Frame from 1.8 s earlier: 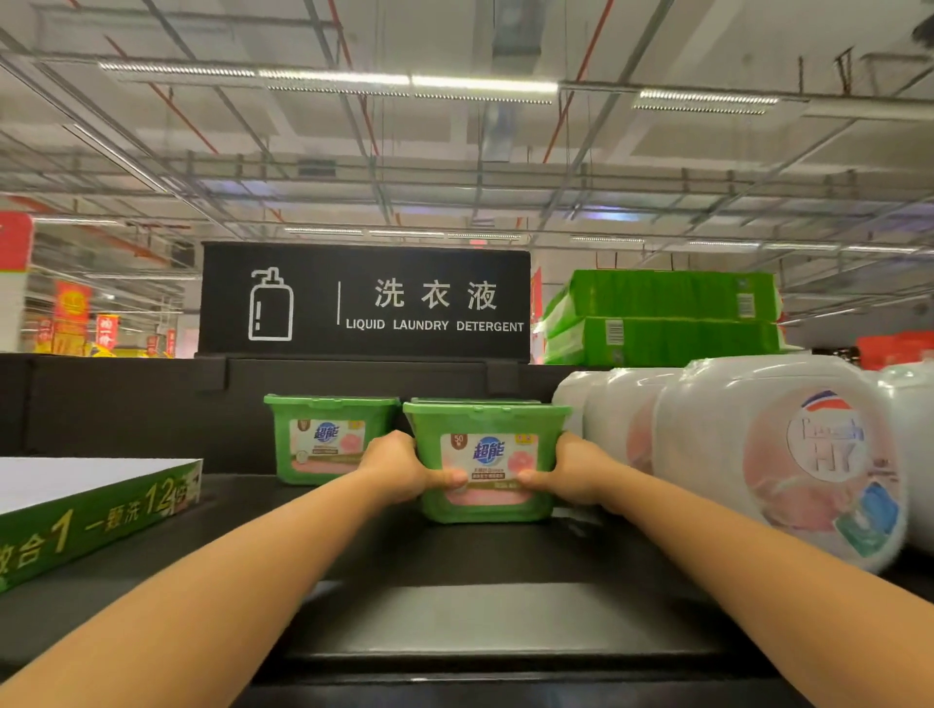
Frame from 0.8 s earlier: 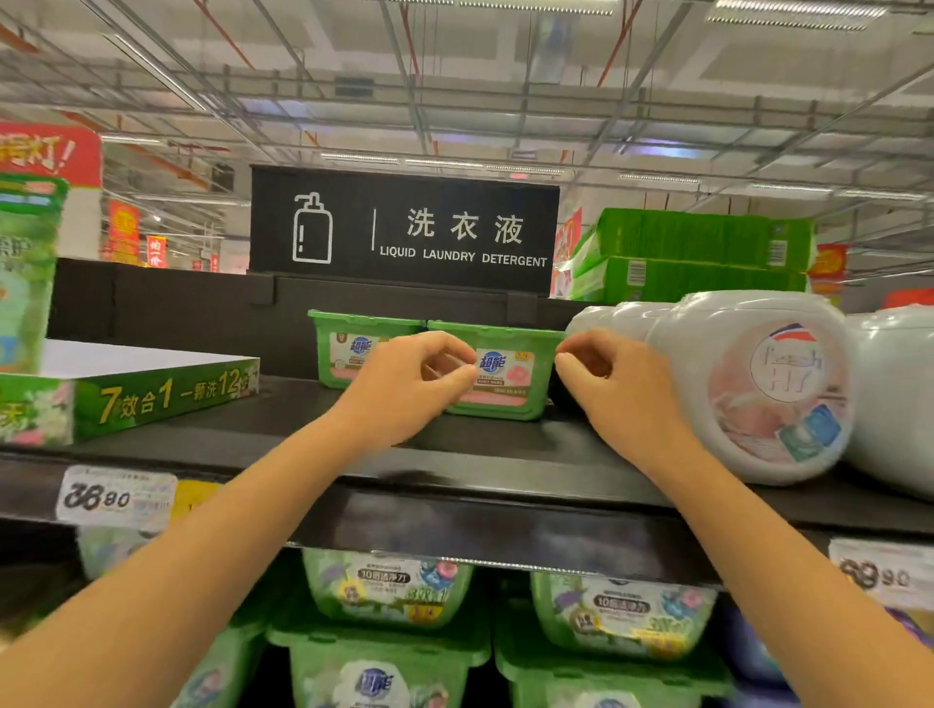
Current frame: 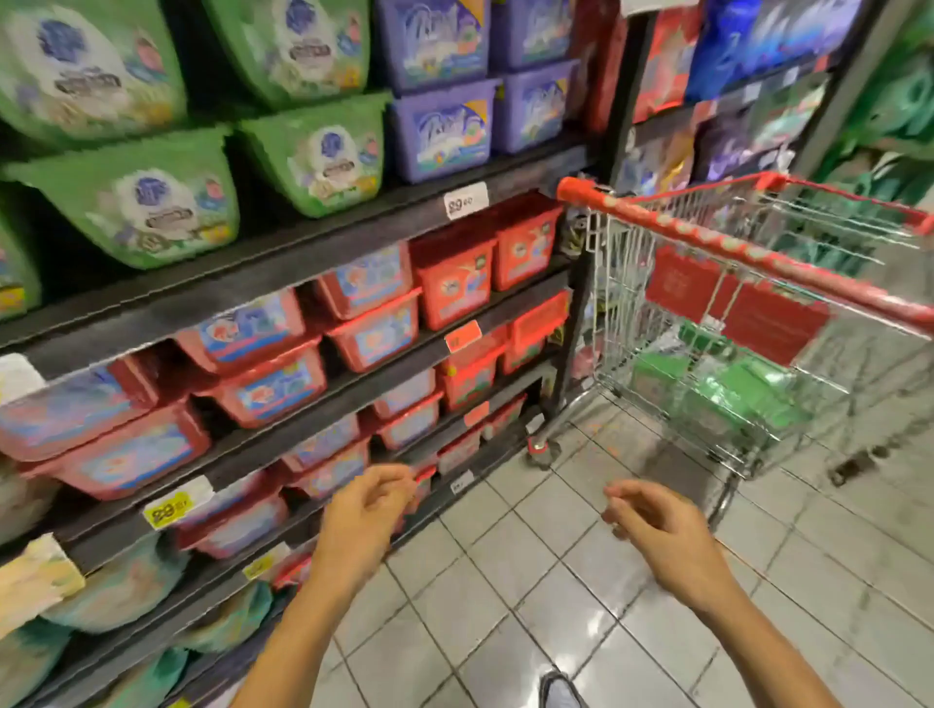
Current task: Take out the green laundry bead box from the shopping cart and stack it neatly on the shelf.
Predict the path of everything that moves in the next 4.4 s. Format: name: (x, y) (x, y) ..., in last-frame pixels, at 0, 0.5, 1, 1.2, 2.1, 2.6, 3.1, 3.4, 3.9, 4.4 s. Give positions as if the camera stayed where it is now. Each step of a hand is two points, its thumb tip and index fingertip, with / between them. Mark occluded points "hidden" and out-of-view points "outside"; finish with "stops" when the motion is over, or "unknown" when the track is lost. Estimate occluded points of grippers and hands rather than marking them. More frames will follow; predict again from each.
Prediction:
green laundry bead box: hidden hidden hidden (764, 337) (764, 337) (764, 337) (764, 337) (764, 337) (761, 335) (760, 288)
left hand: (407, 488)/(418, 482) outside outside (908, 634)/(910, 640) outside (891, 197)/(899, 186) unknown
right hand: (608, 507)/(597, 503) outside outside outside outside outside (785, 280)/(784, 285) unknown

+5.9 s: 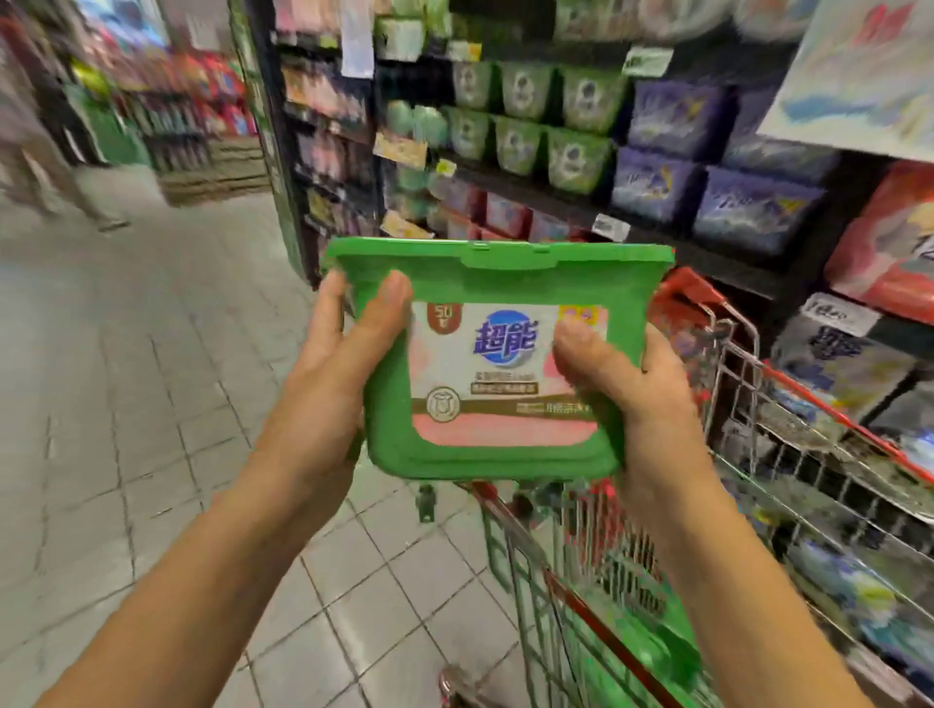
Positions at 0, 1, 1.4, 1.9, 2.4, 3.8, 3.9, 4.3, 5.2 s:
green laundry bead box: (499, 361) (415, 89) (427, 39) outside (536, 25) (547, 26) (547, 26) (547, 26) hidden
left hand: (392, 283)/(389, 263) (369, 42)/(389, 46) outside outside (519, 28)/(524, 7) (523, 13)/(528, 13) (509, 8)/(513, 5) (459, 105)/(461, 100) (343, 386)/(341, 389)
right hand: (540, 335)/(549, 310) (427, 62)/(461, 70) (424, 11)/(467, 18) outside (536, 20)/(547, 16) (561, 12)/(557, 24) (552, 2)/(543, 10) (486, 121)/(480, 115) (220, 452)/(225, 444)

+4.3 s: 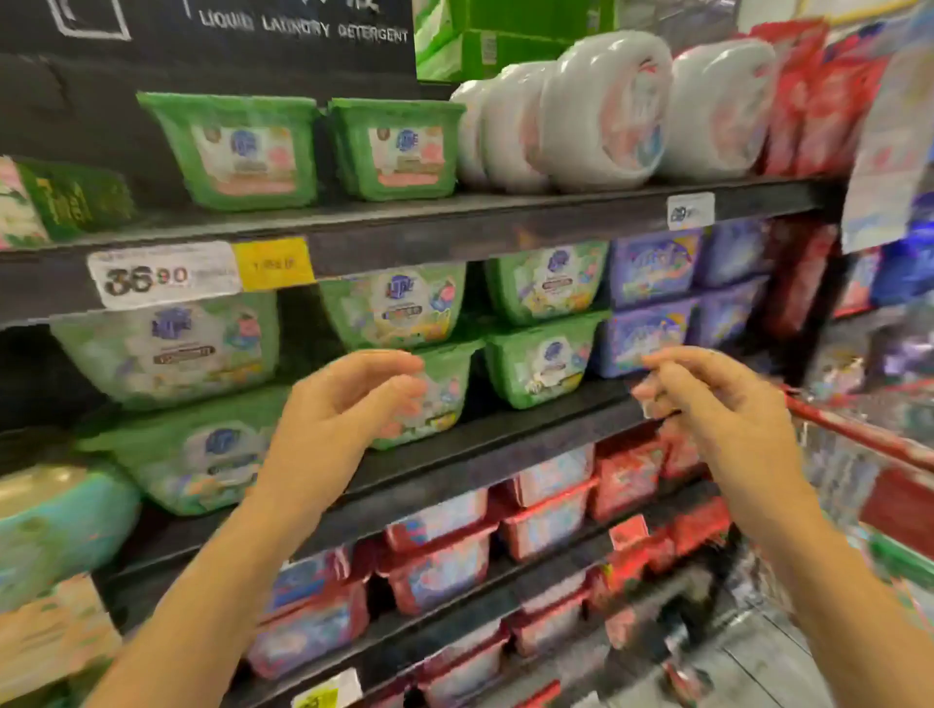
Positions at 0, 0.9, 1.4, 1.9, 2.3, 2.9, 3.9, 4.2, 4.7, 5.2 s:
left hand: (422, 384)/(429, 369) outside outside outside outside outside outside outside outside/(931, 551) outside

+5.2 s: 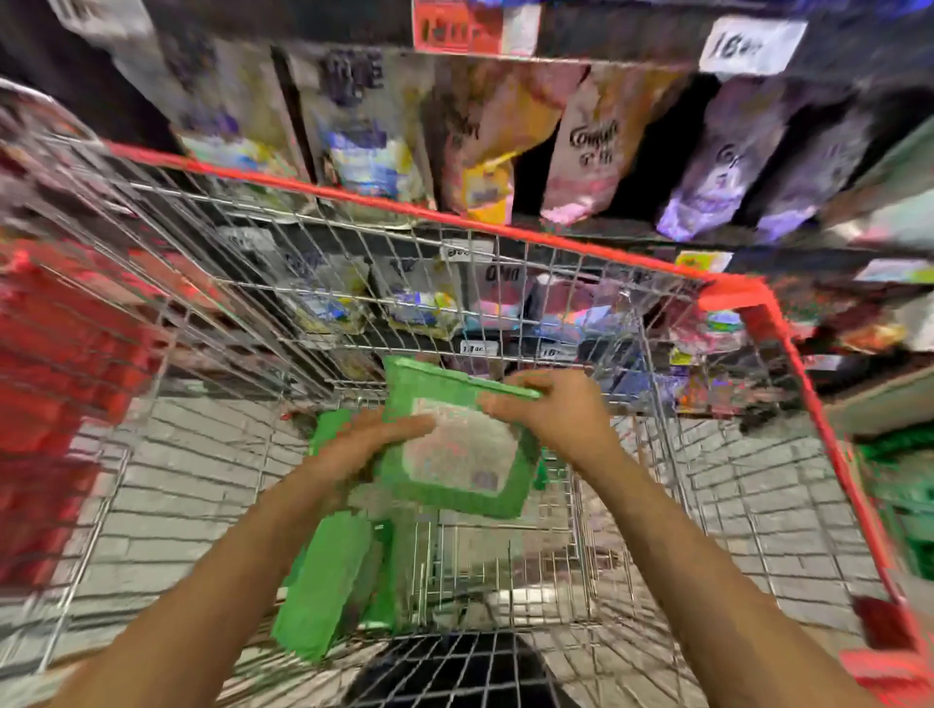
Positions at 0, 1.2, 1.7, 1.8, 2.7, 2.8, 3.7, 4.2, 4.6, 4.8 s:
green laundry bead box: (458, 439) (449, 439) (478, 455) (492, 441) (159, 568) outside hidden hidden hidden hidden
left hand: (436, 422)/(429, 416) (530, 480)/(457, 390) (432, 500)/(435, 404) (440, 468)/(435, 397) outside unknown
right hand: (478, 397)/(498, 398) (526, 438)/(490, 419) (524, 461)/(511, 416) (532, 455)/(515, 419) (79, 683)/(175, 477) outside unknown

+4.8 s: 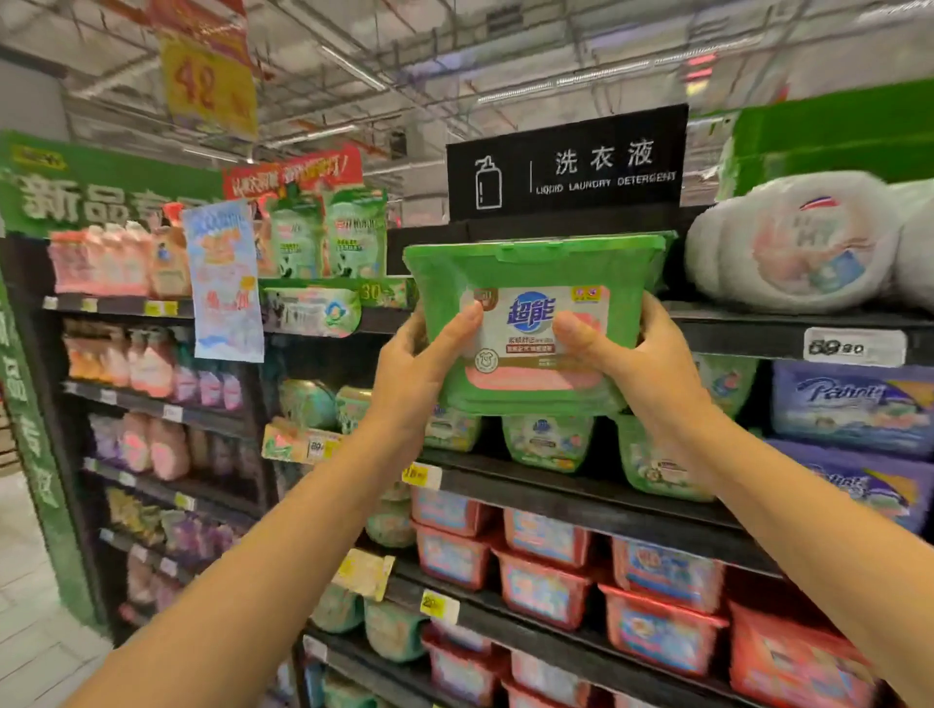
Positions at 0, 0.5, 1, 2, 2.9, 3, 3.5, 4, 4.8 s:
green laundry bead box: (534, 326) (508, 265) (504, 276) (505, 274) (472, 308) hidden hidden hidden hidden
left hand: (489, 315)/(473, 305) (479, 253)/(477, 244) (481, 265)/(476, 266) (480, 264)/(469, 268) (485, 624)/(491, 622) outside outside unknown
right hand: (557, 324)/(581, 292) (511, 262)/(530, 247) (505, 276)/(547, 258) (512, 277)/(544, 267) outside outside unknown

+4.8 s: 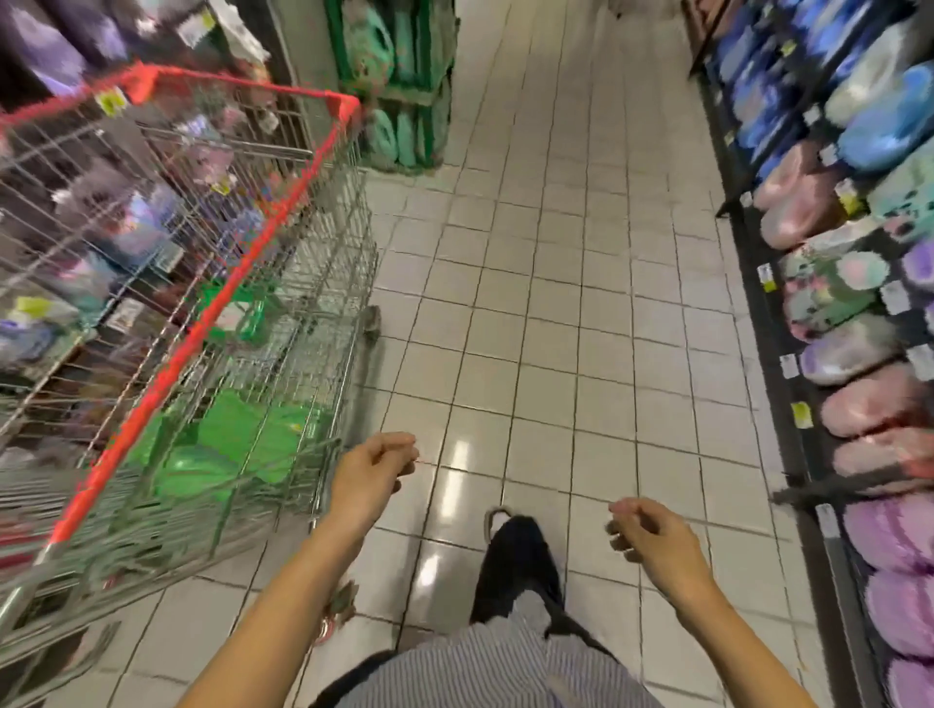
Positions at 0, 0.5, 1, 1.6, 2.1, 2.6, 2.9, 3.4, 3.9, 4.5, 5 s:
darker green laundry bead box: (236, 314) (236, 314) (236, 314) (236, 314) (241, 316) (203, 284) (162, 257) (110, 194) (55, 142) (47, 136) (33, 121)
left hand: (408, 449)/(417, 441) (235, 234)/(237, 207) (69, 214)/(70, 200) (178, 313)/(186, 310) (227, 315)/(214, 324) (179, 290)/(174, 301) (128, 263)/(114, 276) (74, 205)/(49, 218) (104, 103)/outside outside/(17, 134) outside
right hand: (617, 517)/(605, 512) (382, 170)/(366, 158) (163, 145)/(148, 137) (253, 292)/(266, 289) (255, 313)/(276, 316) (206, 269)/(220, 281) (154, 232)/(173, 251) (96, 153)/(112, 174) (73, 122)/(60, 129) (79, 117)/(77, 144) (56, 79)/(41, 97)

